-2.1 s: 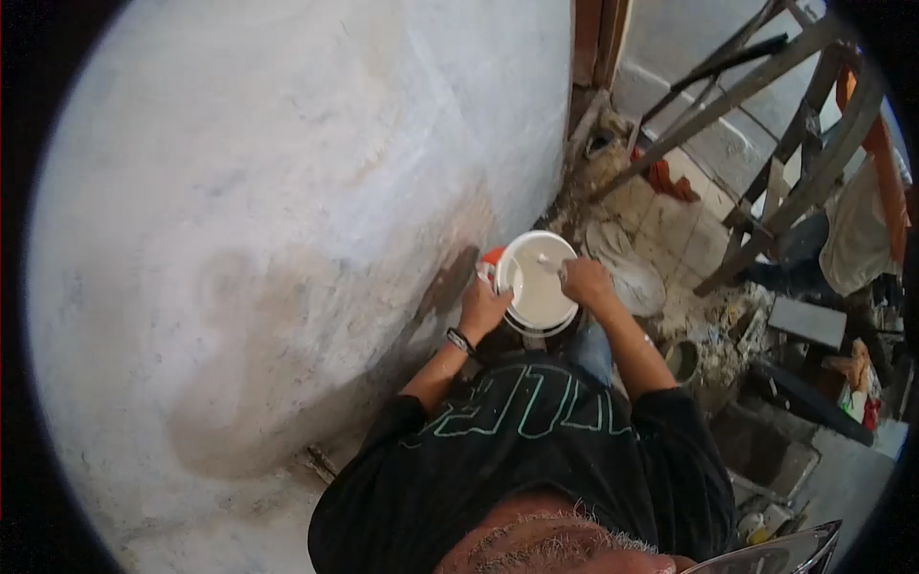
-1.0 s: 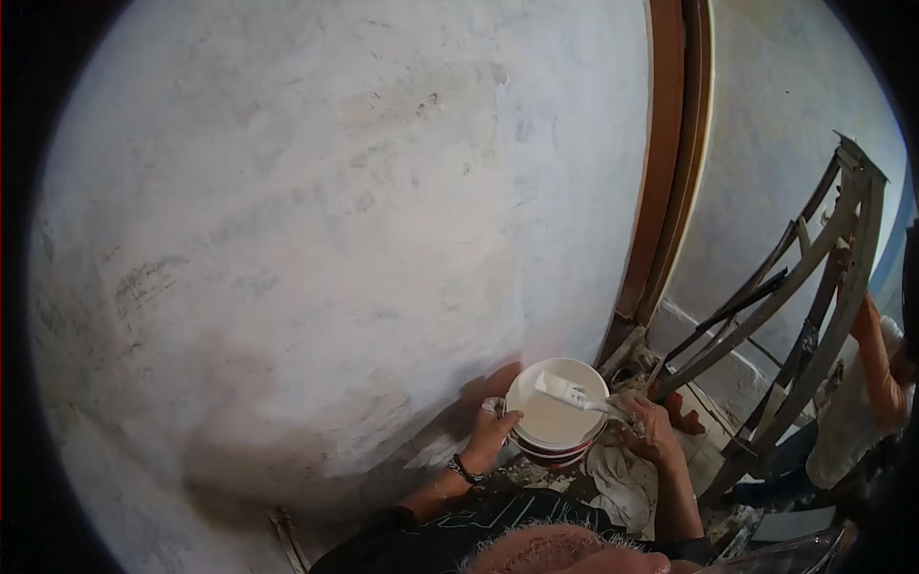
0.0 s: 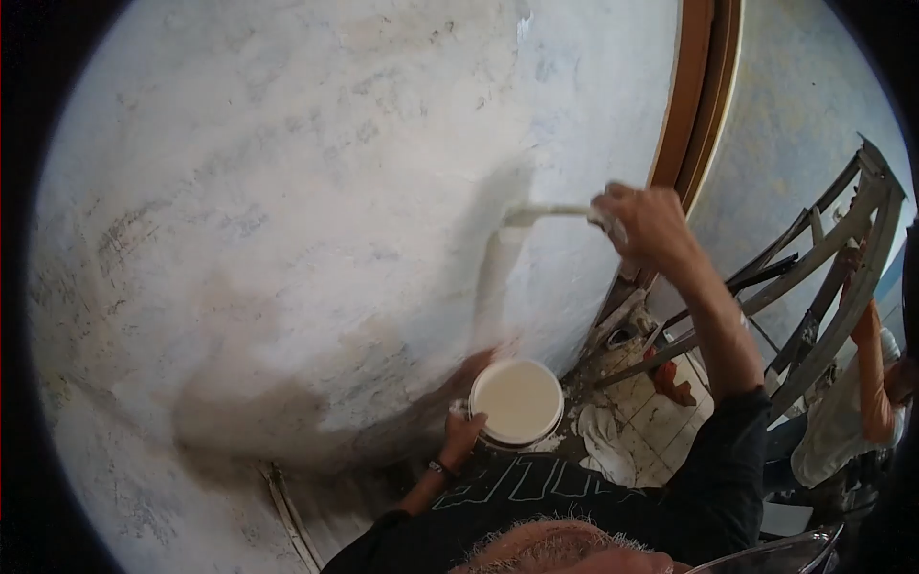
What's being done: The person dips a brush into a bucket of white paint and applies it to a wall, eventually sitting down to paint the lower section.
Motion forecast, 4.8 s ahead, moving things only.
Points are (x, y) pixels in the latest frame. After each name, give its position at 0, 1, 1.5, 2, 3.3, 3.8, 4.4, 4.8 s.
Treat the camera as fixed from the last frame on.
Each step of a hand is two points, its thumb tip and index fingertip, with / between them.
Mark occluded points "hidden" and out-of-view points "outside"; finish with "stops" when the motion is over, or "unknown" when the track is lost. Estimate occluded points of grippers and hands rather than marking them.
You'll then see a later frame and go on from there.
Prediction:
orange and white paint bucket: (515, 403) (517, 411) (519, 411) (521, 409) (526, 407) (516, 416) (486, 426) (484, 431)
paintbrush: (553, 212) (555, 276) (523, 265) (557, 198) (566, 252) (561, 304) (531, 342) (539, 348)
left hand: (485, 415)/(480, 402) (486, 423)/(482, 413) (488, 421)/(484, 410) (490, 422)/(485, 411) (497, 418)/(496, 411) (489, 426)/(487, 419) (458, 441)/(452, 432) (455, 439)/(455, 428)
right hand: (604, 220)/(600, 211) (597, 291)/(592, 273) (563, 271)/(565, 261) (605, 205)/(612, 205) (599, 263)/(599, 256) (579, 316)/(574, 327) (541, 361)/(537, 367) (553, 360)/(550, 369)

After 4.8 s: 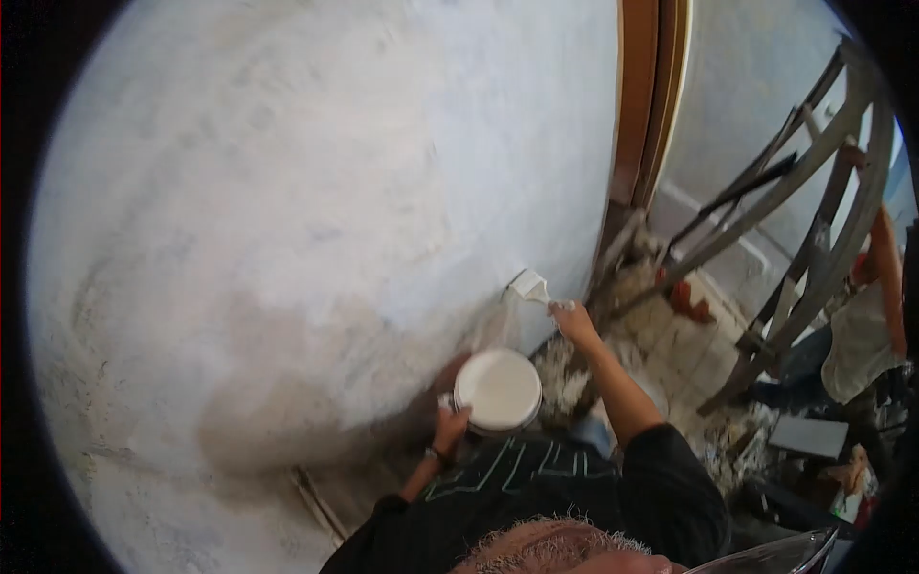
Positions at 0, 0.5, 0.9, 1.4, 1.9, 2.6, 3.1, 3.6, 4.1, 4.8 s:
orange and white paint bucket: (497, 390) (512, 382) (520, 382) (551, 366) (576, 334) (578, 298) (585, 309) (565, 324) (560, 330) (570, 341)
paintbrush: (536, 291) outside (552, 162) (585, 140) (590, 310) (609, 297) (561, 42) outside (514, 35) outside
left hand: (468, 405)/(466, 393) (482, 394)/(479, 384) (486, 391)/(483, 378) (512, 373)/(510, 364) (557, 355)/(547, 342) (537, 310)/(526, 301) (540, 325)/(528, 313) (527, 342)/(516, 333) (525, 349)/(515, 339) (532, 356)/(523, 344)
right hand: (553, 302)/(552, 312) outside (598, 169)/(596, 151) (656, 164)/(637, 126) (600, 331)/(603, 329) (657, 338)/(654, 309) (660, 63)/(638, 33) outside (581, 11)/(574, 7) outside

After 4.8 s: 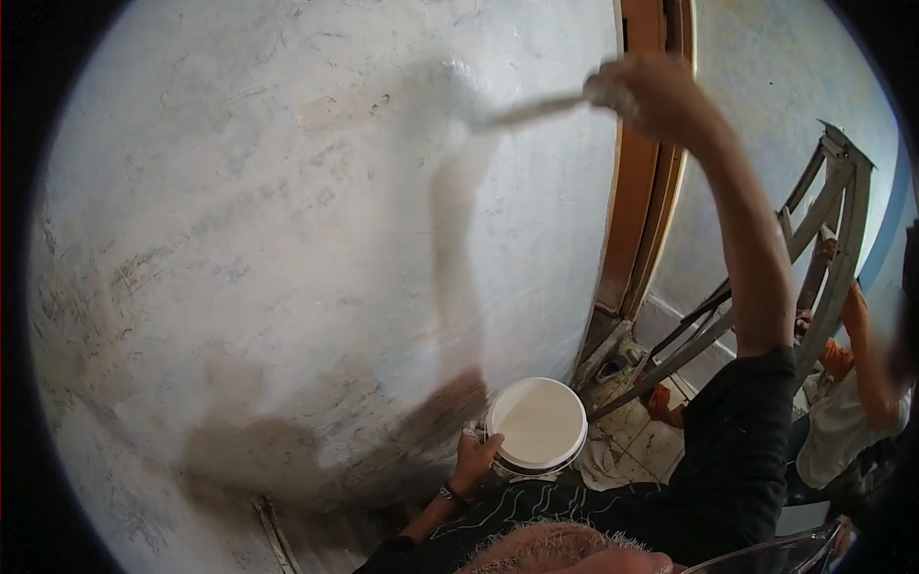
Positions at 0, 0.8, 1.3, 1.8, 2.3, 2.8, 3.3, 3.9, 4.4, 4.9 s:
paintbrush: (538, 109) (533, 230) (541, 157) (546, 70) (581, 145) (524, 171) (563, 59) (583, 143) (539, 206) (522, 152)
right hand: (601, 94)/(595, 91) (586, 239)/(576, 229) outside (598, 78)/(593, 64) (614, 159)/(616, 162) (579, 213)/(560, 184) (606, 93)/(599, 73) (602, 176)/(602, 173) (568, 230)/(572, 231) (546, 183)/(538, 200)

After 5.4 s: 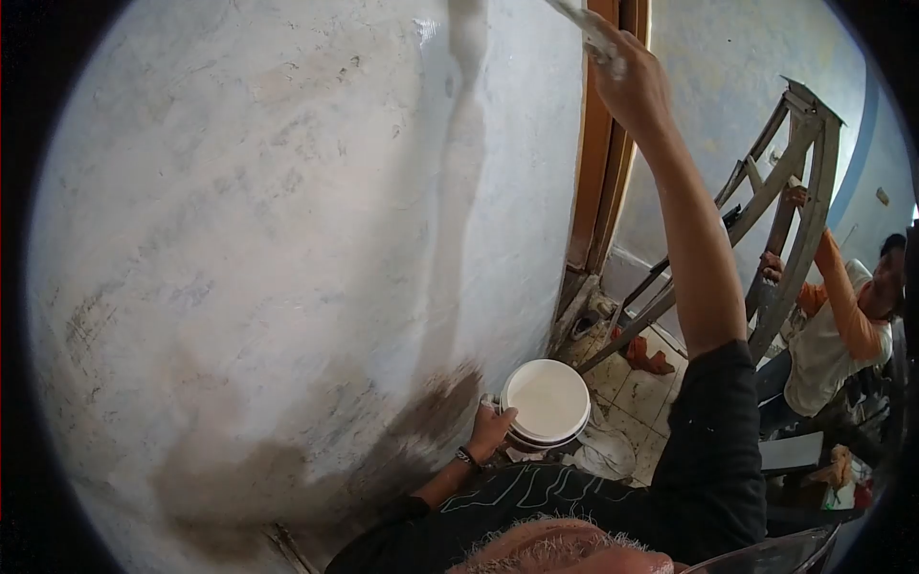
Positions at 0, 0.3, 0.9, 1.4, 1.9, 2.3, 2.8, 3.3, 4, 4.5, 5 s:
orange and white paint bucket: (544, 403) (537, 408) (528, 408) (519, 423) (507, 441) (508, 441) (512, 439) (504, 427) (492, 430) (477, 460) (473, 464)
paintbrush: (584, 22) (518, 279) outside (522, 237) (527, 352) (529, 435) (508, 441) (517, 429) (506, 397) (496, 382) (498, 367)
left hand: (514, 413)/(514, 404) (504, 414)/(500, 407) (497, 418)/(497, 406) (490, 430)/(487, 416) (479, 449)/(479, 442) (492, 444)/(485, 436) (502, 444)/(492, 437) (486, 436)/(483, 433) (472, 438)/(470, 435) (457, 467)/(455, 466) (452, 472)/(448, 469)
right hand: (586, 55)/(585, 30) (572, 290)/(550, 276) outside (571, 269)/(559, 241) (554, 374)/(548, 356) (547, 444)/(549, 441) (520, 447)/(520, 444) (534, 440)/(534, 428) (521, 420)/(523, 406) (511, 404)/(510, 390) (514, 396)/(518, 380)

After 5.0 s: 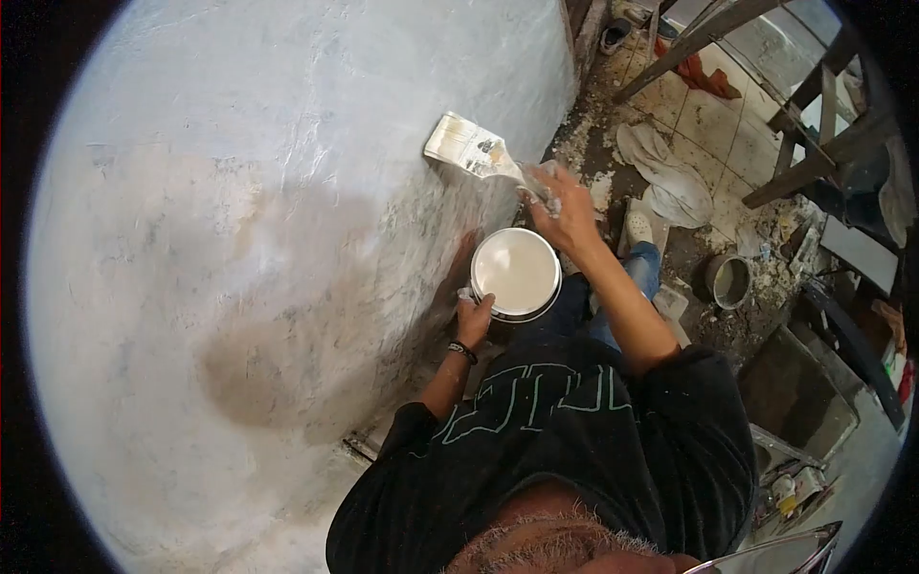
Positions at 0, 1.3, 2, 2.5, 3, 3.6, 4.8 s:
orange and white paint bucket: (515, 274) (518, 283) (516, 297) (522, 290) (524, 286) stops
paintbrush: (484, 156) (479, 199) (442, 232) (471, 217) (514, 202) (462, 179) (515, 175)
right hand: (527, 195)/(526, 167) (535, 231)/(518, 206) (501, 264)/(486, 245) (510, 247)/(508, 224) (533, 224)/(538, 213) (493, 210)/(498, 195) (532, 195)/(540, 182)

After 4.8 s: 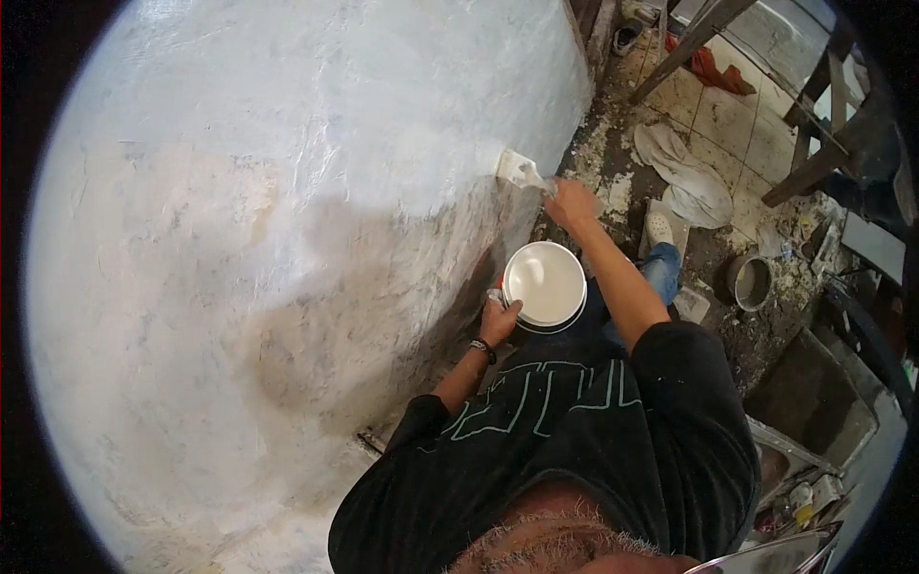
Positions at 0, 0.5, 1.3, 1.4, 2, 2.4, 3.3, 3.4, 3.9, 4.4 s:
paintbrush: (526, 174) (478, 128) (475, 181) (496, 181) (463, 197) (449, 216) (492, 186) (487, 204) (508, 215) (511, 175)
right hand: (543, 193)/(550, 180) (518, 160)/(521, 148) (506, 210)/(513, 198) (525, 213)/(532, 201) (513, 232)/(504, 205) (509, 240)/(495, 212) (528, 225)/(523, 202) (530, 225)/(526, 206) (531, 237)/(534, 222) (539, 201)/(542, 184)

